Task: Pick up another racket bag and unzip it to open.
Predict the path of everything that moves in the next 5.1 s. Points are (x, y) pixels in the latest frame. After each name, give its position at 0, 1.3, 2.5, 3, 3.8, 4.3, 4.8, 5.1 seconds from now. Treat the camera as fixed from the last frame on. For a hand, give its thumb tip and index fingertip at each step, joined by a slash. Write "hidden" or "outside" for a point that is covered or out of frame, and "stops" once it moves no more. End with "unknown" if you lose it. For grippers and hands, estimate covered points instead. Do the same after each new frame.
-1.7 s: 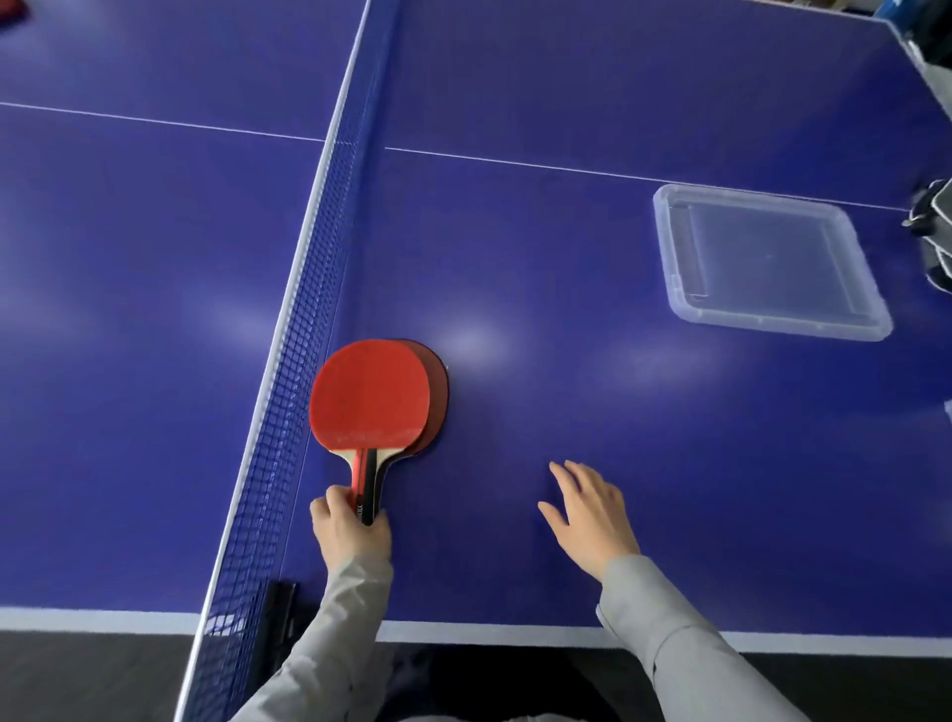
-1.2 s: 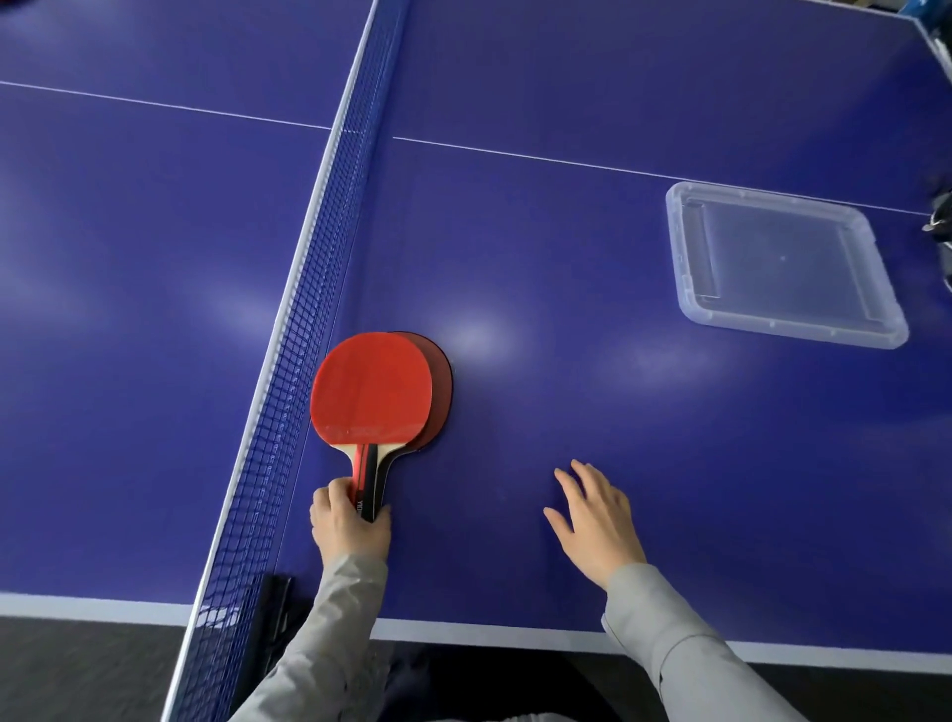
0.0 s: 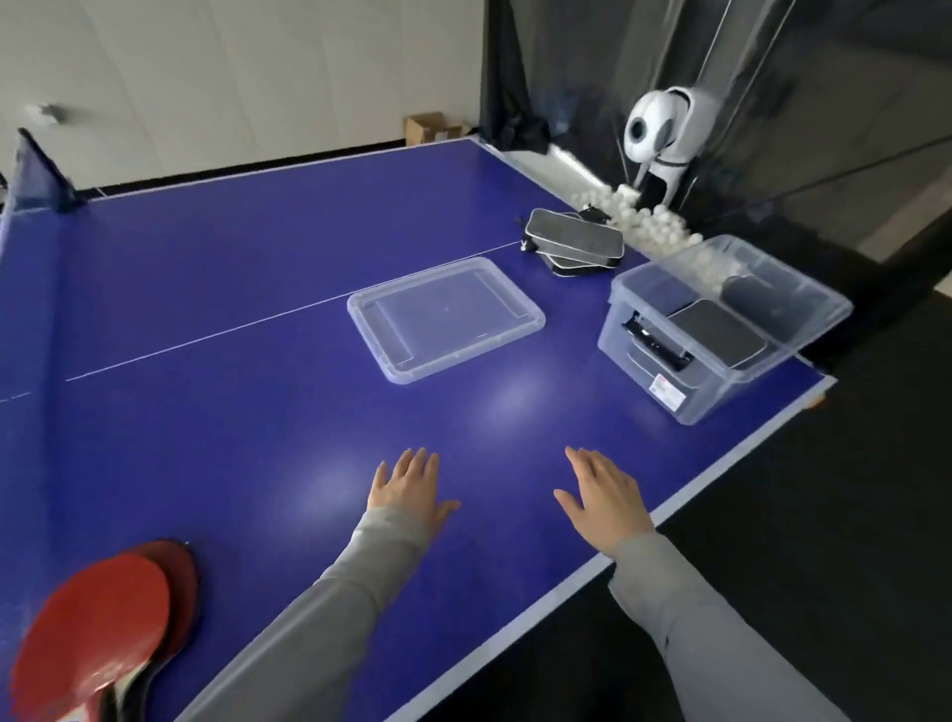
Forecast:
gray racket bag with white piping: (574, 237) (574, 237) (574, 237) (565, 241) (590, 206) (608, 213) (527, 348) (468, 428)
left hand: (456, 492)/(432, 442) (648, 284)/(613, 267) (601, 271)/(596, 299) (616, 259)/(614, 284) (604, 265)/(600, 292) (578, 233)/(570, 252) (497, 361)/(475, 375) (447, 435)/(432, 439)
right hand: (557, 485)/(570, 443) (753, 295)/(752, 272) (612, 228)/(610, 223) (590, 239)/(592, 229) (609, 205)/(613, 193) (645, 193)/(650, 176) (589, 331)/(596, 301) (542, 387)/(536, 356)

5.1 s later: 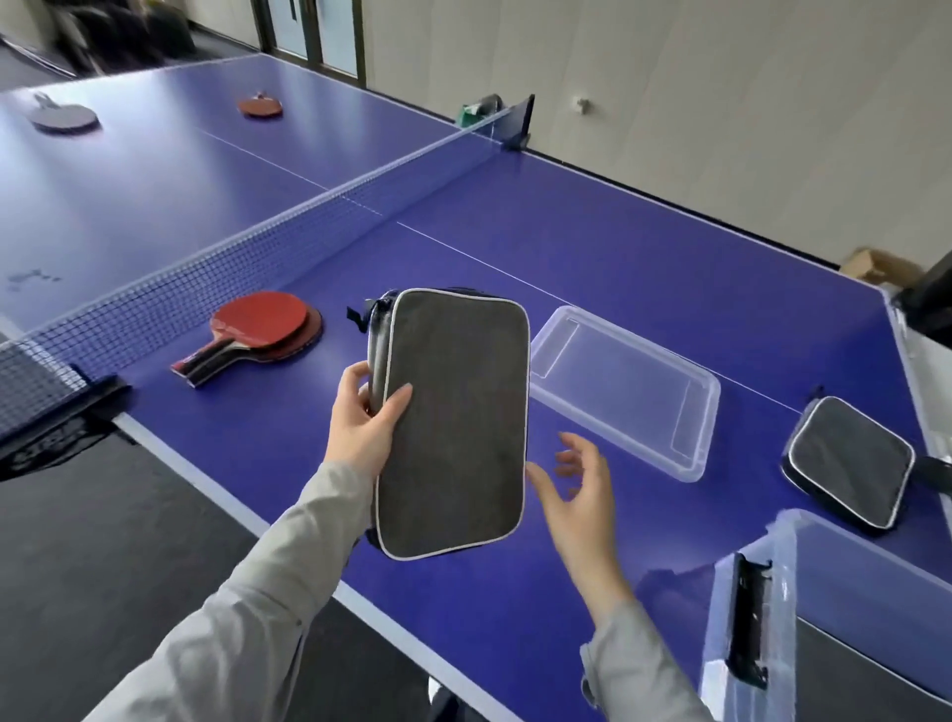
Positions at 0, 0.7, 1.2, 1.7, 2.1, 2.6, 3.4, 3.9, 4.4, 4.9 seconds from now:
gray racket bag with white piping: (451, 421) (406, 341) (371, 317) (376, 325) (375, 324) (403, 326) (398, 309) (410, 323) (417, 354) (437, 364)
left hand: (405, 386)/(386, 370) (393, 325)/(391, 292) (375, 308)/(381, 282) (378, 306)/(383, 278) (369, 269)/(382, 259) (388, 276)/(389, 270) (364, 291)/(347, 299) (370, 293)/(354, 298) (391, 325)/(407, 328) (453, 359)/(457, 337)
right hand: (528, 463)/(555, 437) (433, 252)/(431, 247) (422, 256)/(416, 247) (474, 299)/(470, 292) (501, 322)/(496, 316) (491, 366)/(486, 360) (403, 406)/(396, 401) (383, 383)/(388, 395) (438, 363)/(445, 364) (423, 392)/(434, 373)

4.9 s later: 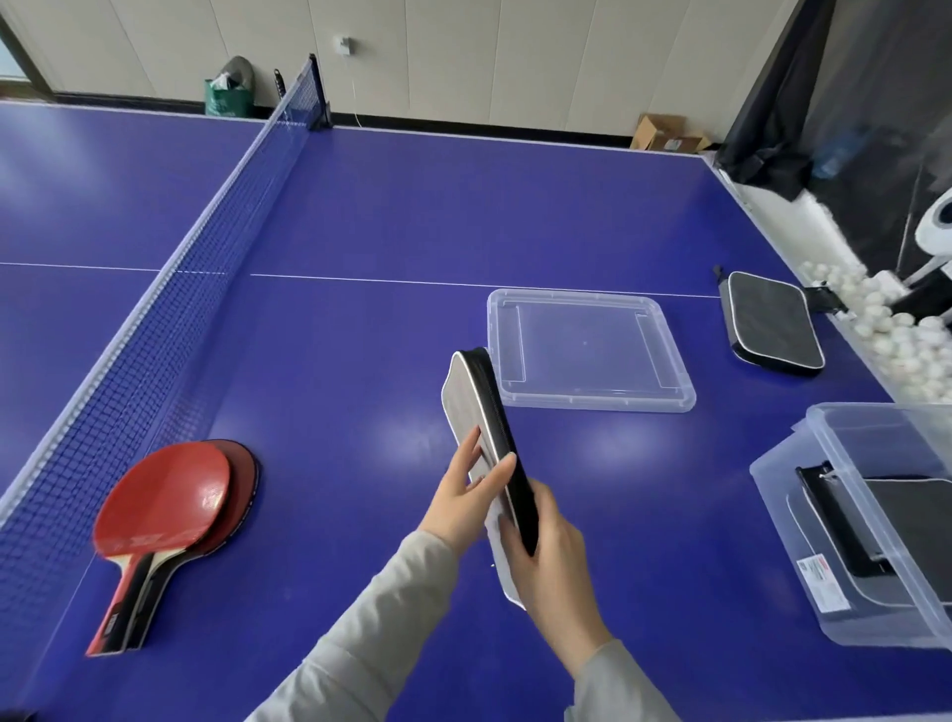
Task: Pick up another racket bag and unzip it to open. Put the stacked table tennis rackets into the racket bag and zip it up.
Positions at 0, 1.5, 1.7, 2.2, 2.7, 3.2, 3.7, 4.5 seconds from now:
stacked pair of red table tennis rackets: (168, 515) (168, 515) (168, 515) (168, 515) (168, 515) (168, 515) (171, 510) (258, 458)
gray racket bag with white piping: (489, 469) (481, 538) stops
left hand: (509, 455)/(481, 418) (345, 541)/(353, 506) (384, 536)/(357, 491) (451, 559)/(423, 500) (355, 549)/(330, 506) (176, 604)/(116, 599) (169, 591)/(137, 599) (255, 540)/(228, 555)
right hand: (498, 511)/(497, 483) (627, 568)/(623, 574) (605, 553)/(617, 530) (528, 558)/(538, 507) (527, 554)/(543, 504) (522, 559)/(541, 513) (520, 559)/(542, 516) (561, 550)/(584, 511)

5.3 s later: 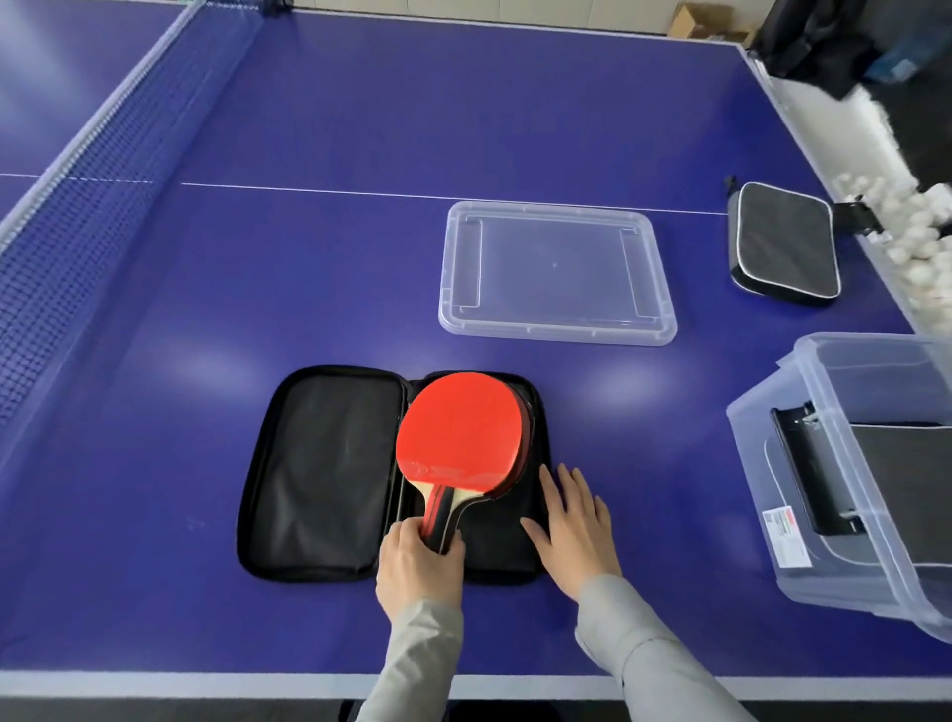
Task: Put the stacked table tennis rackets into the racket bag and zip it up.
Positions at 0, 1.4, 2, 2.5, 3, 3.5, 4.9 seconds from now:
gray racket bag with white piping: (393, 475) (393, 475) (393, 475) (402, 477) (423, 471) (469, 462) (494, 482)
left hand: (455, 527)/(433, 529) (467, 591)/(453, 557) (420, 562)/(416, 535) (279, 525)/(253, 505) (357, 532)/(349, 482) (466, 522)/(445, 476) (471, 455)/(433, 421)
right hand: (525, 511)/(548, 462) (512, 577)/(518, 570) (525, 576)/(525, 554) (532, 556)/(552, 507) (508, 483)/(522, 446) (518, 460)/(529, 434) (555, 478)/(554, 448)

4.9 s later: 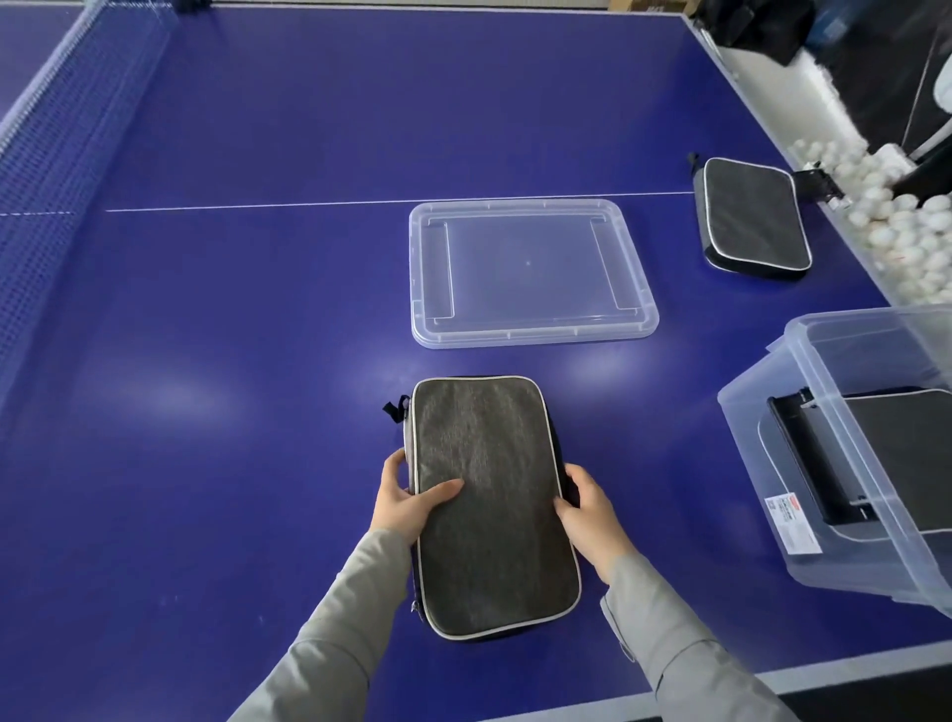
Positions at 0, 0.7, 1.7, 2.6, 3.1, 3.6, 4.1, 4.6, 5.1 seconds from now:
gray racket bag with white piping: (492, 506) (405, 401) (370, 412) (411, 444) (423, 502) (386, 516) (364, 548) (351, 469) (311, 373)
left hand: (467, 486)/(420, 450) (374, 397)/(314, 421) (341, 409)/(278, 430) (363, 451)/(310, 398) (381, 507)/(354, 410) (364, 516)/(366, 411) (361, 525)/(393, 434) (319, 468)/(283, 386) (274, 395)/(242, 394)
right hand: (556, 495)/(551, 462) (453, 548)/(487, 537) (509, 523)/(519, 556) (536, 417)/(553, 431) (576, 382)/(574, 377) (535, 381)/(528, 377) (469, 395)/(453, 393) (480, 400)/(500, 348) (398, 431)/(461, 381)

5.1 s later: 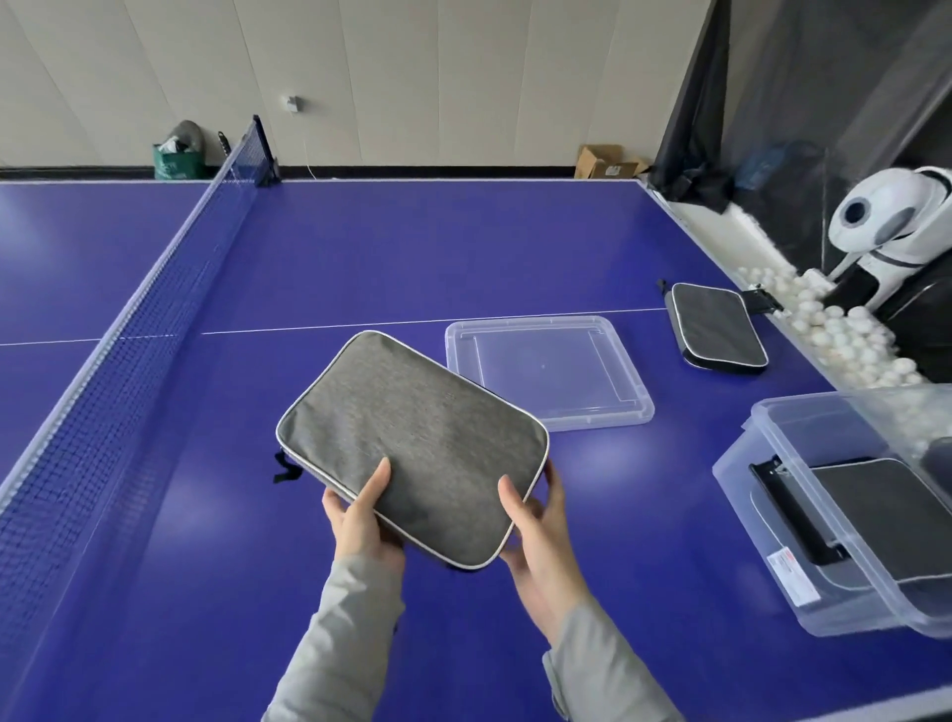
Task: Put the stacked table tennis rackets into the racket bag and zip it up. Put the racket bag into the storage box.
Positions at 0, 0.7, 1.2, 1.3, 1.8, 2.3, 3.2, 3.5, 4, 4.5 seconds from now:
gray racket bag with white piping: (415, 448) (525, 464) (696, 523) (774, 536) outside outside (903, 508) (900, 510) (926, 506) outside
left hand: (392, 464)/(364, 466) (363, 448)/(379, 431) (567, 484)/(557, 431) (626, 494)/(609, 436) outside/(868, 470) (951, 481)/(884, 431) (851, 522)/(781, 498) (846, 525)/(778, 500) (857, 513)/(778, 479) (889, 483)/(822, 427)
right hand: (492, 483)/(525, 450) (632, 493)/(654, 451) (819, 551)/(824, 497) (908, 565)/(908, 511) outside outside (947, 510)/(927, 468) (946, 512)/(926, 473) outside (917, 461)/(894, 405)

